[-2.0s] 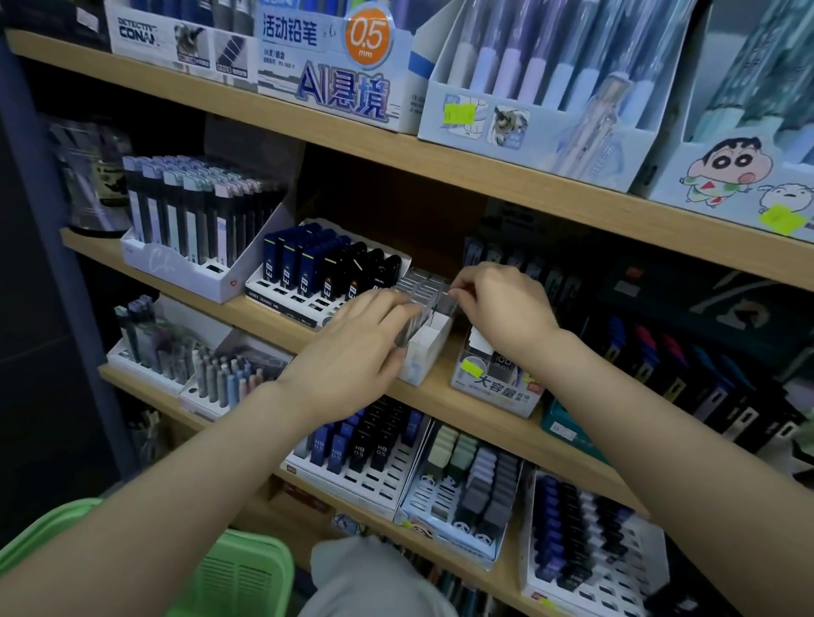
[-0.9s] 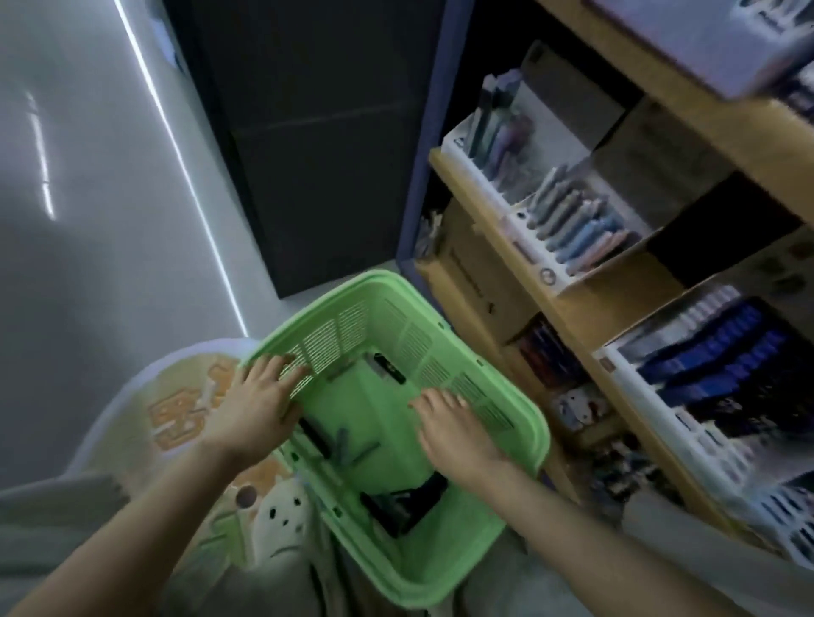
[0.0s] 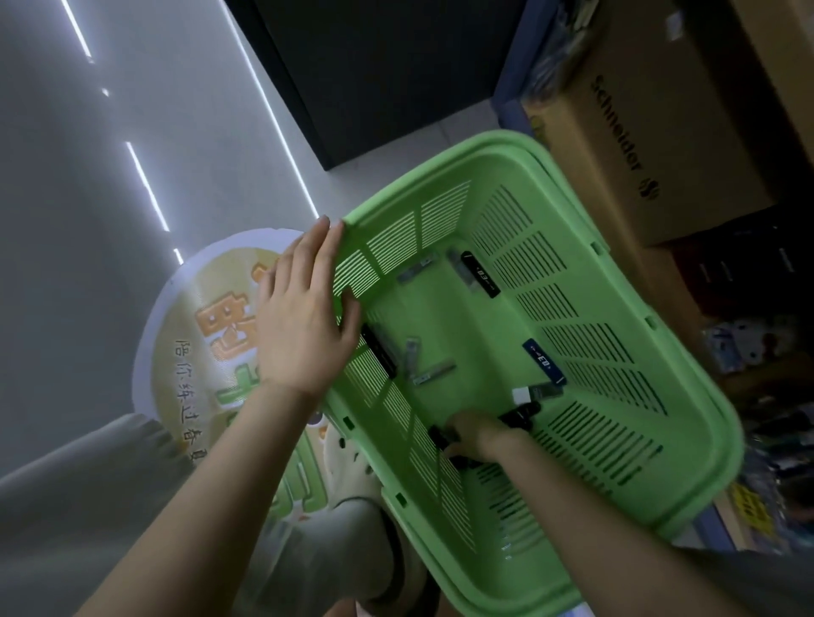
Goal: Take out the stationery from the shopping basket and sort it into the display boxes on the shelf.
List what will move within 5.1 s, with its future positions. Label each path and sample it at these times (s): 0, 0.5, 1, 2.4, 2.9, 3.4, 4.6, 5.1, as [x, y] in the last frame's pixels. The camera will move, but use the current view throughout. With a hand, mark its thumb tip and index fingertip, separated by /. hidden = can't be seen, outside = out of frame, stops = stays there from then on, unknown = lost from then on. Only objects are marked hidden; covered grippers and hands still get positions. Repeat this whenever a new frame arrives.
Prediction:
clear pencil lead case: [434, 373] hidden hidden [401, 350] [417, 336] [439, 286] hidden hidden
clear pencil lead case: [411, 356] hidden hidden hidden [411, 334] [417, 286] hidden hidden
clear pencil lead case: hidden [469, 383] [477, 336] hidden hidden hidden hidden hidden
black pencil lead case: hidden hidden [449, 324] [377, 263] [370, 269] [342, 291] hidden hidden
black pencil lead case with yellow stripe: hidden [459, 354] [462, 360] [393, 300] [393, 312] [376, 345] hidden hidden
left hand: [347, 291]/[331, 222] [446, 333]/[433, 288] [471, 330]/[487, 332] [399, 271]/[409, 282] [397, 287]/[404, 287] [368, 308]/[381, 309] unknown
right hand: [440, 449]/[457, 446] [456, 350]/[445, 351] [468, 354]/[466, 335] [409, 347]/[405, 367] [415, 344]/[410, 351] [421, 307]/[402, 301] unknown

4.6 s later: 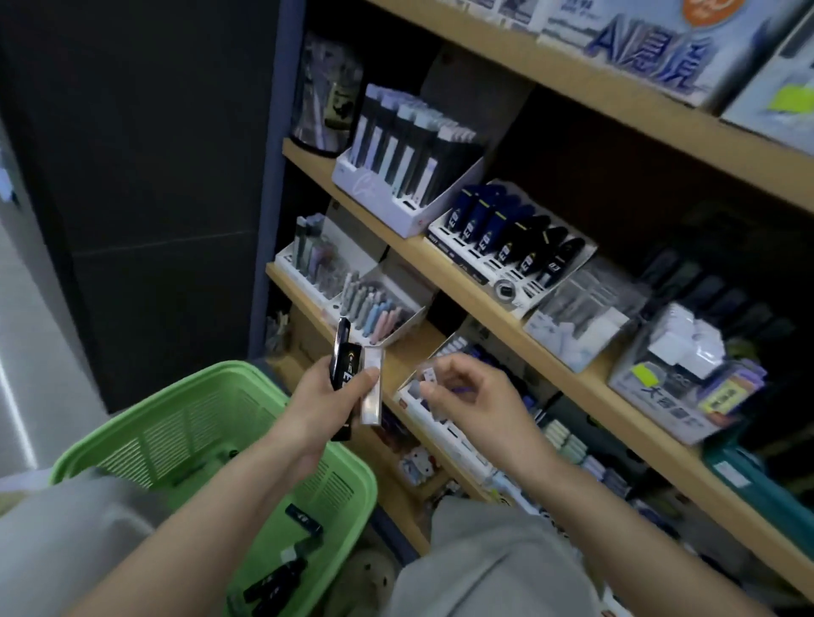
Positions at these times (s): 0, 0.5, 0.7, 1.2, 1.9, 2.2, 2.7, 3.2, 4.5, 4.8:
clear pencil lead case: [431, 388] [673, 295] [668, 289] [689, 274] [638, 301] [631, 298] [623, 309] hidden hidden hidden
clear pencil lead case: [371, 385] [489, 373] [508, 368] [504, 364] [510, 361] [507, 361] [510, 360] [525, 370] [618, 312] [627, 305]
black pencil lead case: [341, 354] [459, 333] [480, 327] [479, 323] [485, 319] [482, 320] [485, 317] [504, 321] stops
black pencil lead case with yellow stripe: [347, 382] [465, 358] [486, 350] [485, 346] [493, 342] [489, 342] [492, 341] [508, 343] stops
left hand: [376, 367]/[367, 379] [498, 350]/[484, 355] [516, 347]/[503, 356] [516, 343]/[505, 342] [522, 340]/[509, 339] [518, 342]/[507, 339] [522, 340]/[511, 338] [546, 347]/[541, 352] [540, 334]/[529, 358] [536, 334]/[532, 357]
right hand: [417, 382]/[427, 389] [691, 276]/[712, 269] [695, 264]/[717, 259] [693, 254]/[705, 231] [665, 280]/[652, 264] [668, 283]/[640, 247] [632, 290]/[636, 292] [526, 357]/[527, 317] [619, 299]/[627, 291] [634, 284]/[653, 258]

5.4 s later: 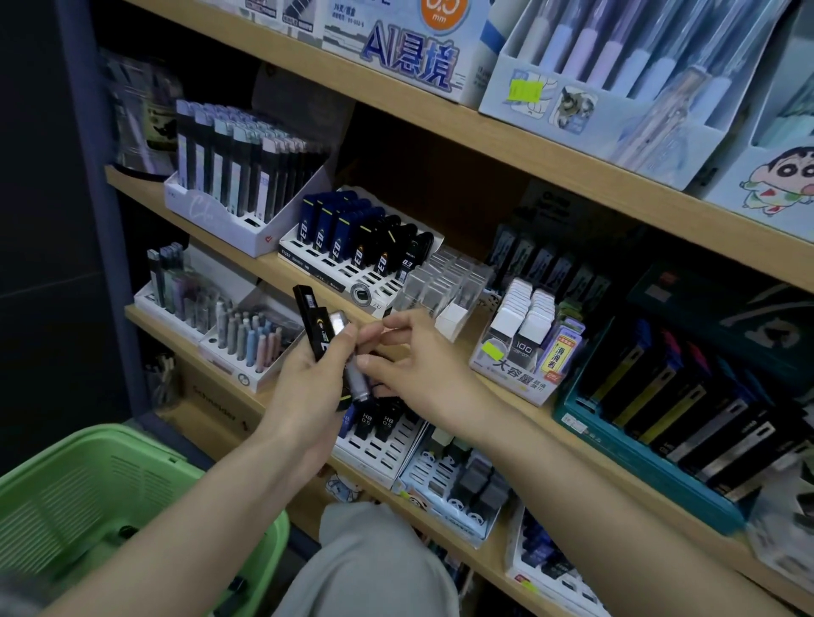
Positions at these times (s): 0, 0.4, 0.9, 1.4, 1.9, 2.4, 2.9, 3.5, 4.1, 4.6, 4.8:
clear pencil lead case: [351, 359] [349, 358] [406, 312] [492, 280] [468, 289] [465, 291] hidden hidden hidden hidden hidden
black pencil lead case: hidden hidden [366, 381] [365, 378] [360, 381] [364, 383] [380, 373] [371, 268] [380, 250] stops
black pencil lead case: [313, 324] [315, 328] [319, 330] [322, 326] [321, 327] [325, 325] [340, 322] [283, 329] [248, 327] [252, 333] [260, 333]
black pencil lead case with yellow stripe: [336, 379] [339, 390] [344, 390] [346, 387] [341, 387] [345, 389] [354, 391] hidden hidden hidden hidden
left hand: [355, 321]/[384, 321] [358, 328]/[380, 331] [363, 328]/[392, 333] [361, 328]/[378, 338] [357, 328]/[372, 341] [362, 328]/[374, 333] [375, 326]/[398, 328] [306, 337]/[316, 356] [255, 333]/[256, 349] [261, 338]/[257, 354] [268, 343]/[268, 355]
right hand: [347, 351]/[371, 328] [352, 359]/[343, 351] [385, 334]/[392, 334] [488, 264]/[498, 246] [463, 273]/[468, 260] [472, 261]/[471, 261] [362, 370]/[368, 358] [372, 235]/[374, 231] [376, 227]/[379, 217] [382, 238]/[383, 221] [377, 239]/[384, 223]

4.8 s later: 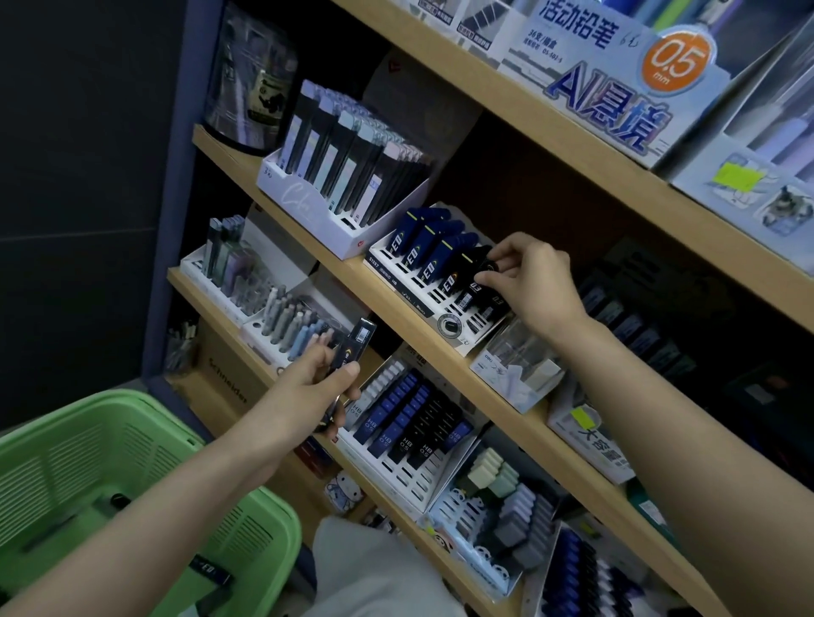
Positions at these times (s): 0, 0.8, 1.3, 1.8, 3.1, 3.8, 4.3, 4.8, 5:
black pencil lead case: [351, 350] [362, 350] [371, 347] [390, 337] [500, 294] [497, 303] [508, 294] stops
black pencil lead case with yellow stripe: hidden hidden [354, 361] [340, 338] [351, 365] [352, 366] [368, 383] [379, 374] [405, 407]
left hand: [357, 362]/[355, 375] [364, 358]/[373, 360] [366, 357]/[380, 358] [371, 346]/[376, 346] [357, 363]/[352, 378] [358, 368]/[355, 382] [386, 390]/[395, 386] [381, 374]/[381, 368] [419, 400]/[406, 392]
right hand: [477, 271]/[486, 255] [475, 269]/[484, 268] [463, 259]/[467, 237] [413, 326]/[413, 321] [501, 275]/[510, 266] [505, 281]/[509, 278] [428, 322]/[423, 300] [398, 392]/[395, 370] [402, 385]/[393, 361]

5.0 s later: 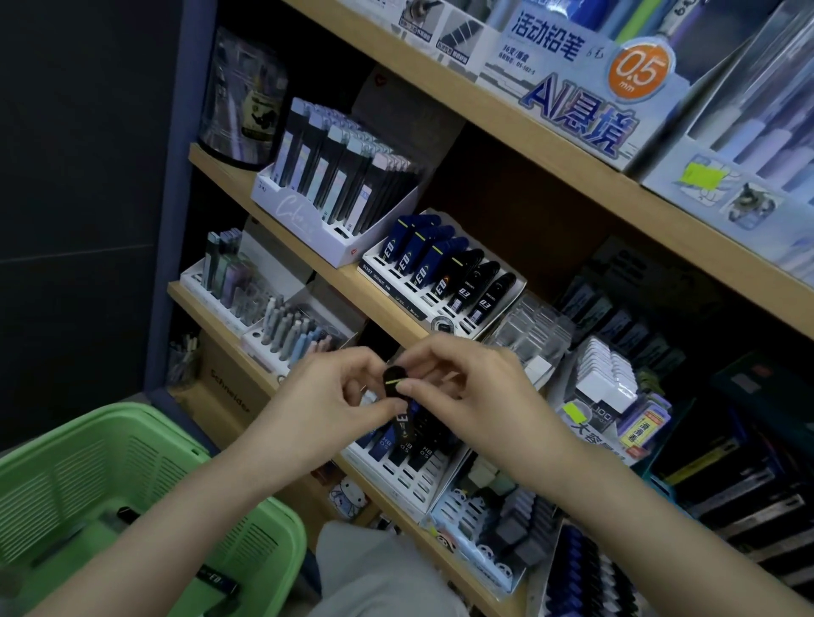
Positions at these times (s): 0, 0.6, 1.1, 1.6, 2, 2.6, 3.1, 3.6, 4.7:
black pencil lead case with yellow stripe: [401, 407] [500, 287] [482, 296] [474, 304] [475, 307] [491, 303] stops
left hand: [412, 399]/[399, 392] [455, 334]/[461, 313] [449, 341]/[461, 312] [447, 342]/[462, 312] [445, 342]/[464, 311] [334, 380]/[344, 353] [47, 535]/[36, 516] outside outside
right hand: [395, 385]/[386, 363] [523, 265]/[519, 254] [501, 273]/[495, 270] [486, 283]/[485, 267] [492, 284]/[491, 272] [423, 316]/[428, 303] [202, 500]/[196, 453] outside/[104, 603] outside

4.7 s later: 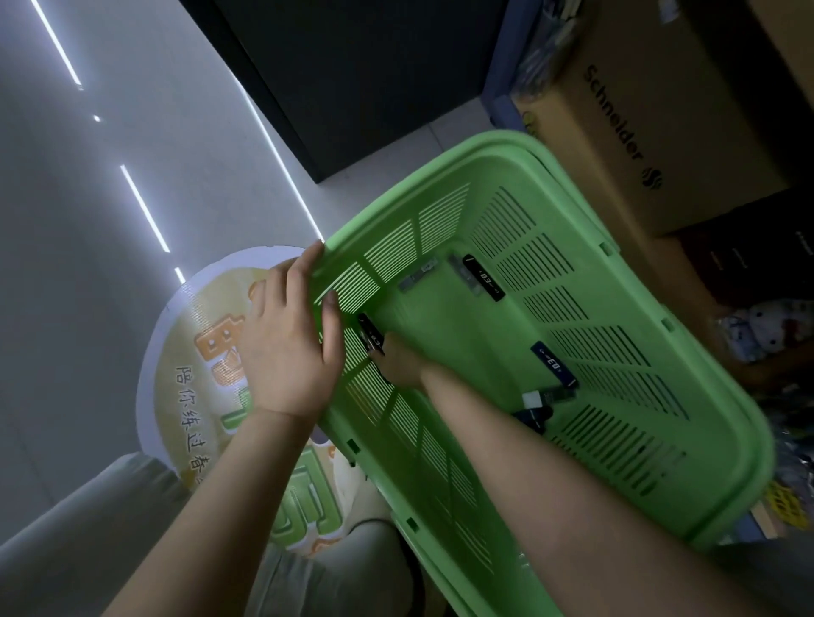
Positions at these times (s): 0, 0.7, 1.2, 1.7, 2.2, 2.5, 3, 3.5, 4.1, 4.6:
bunch of black and clear lead cases: [373, 341] [430, 311] [419, 317] [428, 324] [426, 337] [426, 355] [518, 399] [717, 439] hidden hidden
blue pencil lead case: hidden hidden [514, 437] [514, 437] [515, 435] [511, 395] [681, 515] hidden hidden hidden
blue pencil lead case: hidden hidden [519, 450] [519, 450] [500, 414] [486, 389] [603, 471] outside hidden hidden
left hand: [327, 288]/[315, 248] [466, 294]/[463, 301] [439, 303]/[440, 303] [451, 315]/[444, 306] [450, 328]/[442, 321] [459, 368]/[448, 365] [595, 424]/[569, 429] outside unknown
right hand: [371, 351]/[376, 355] [416, 373]/[422, 305] [512, 429]/[494, 400] [521, 443]/[509, 418] [517, 441]/[514, 425] [484, 390]/[482, 400] [592, 430]/[562, 416] outside unknown

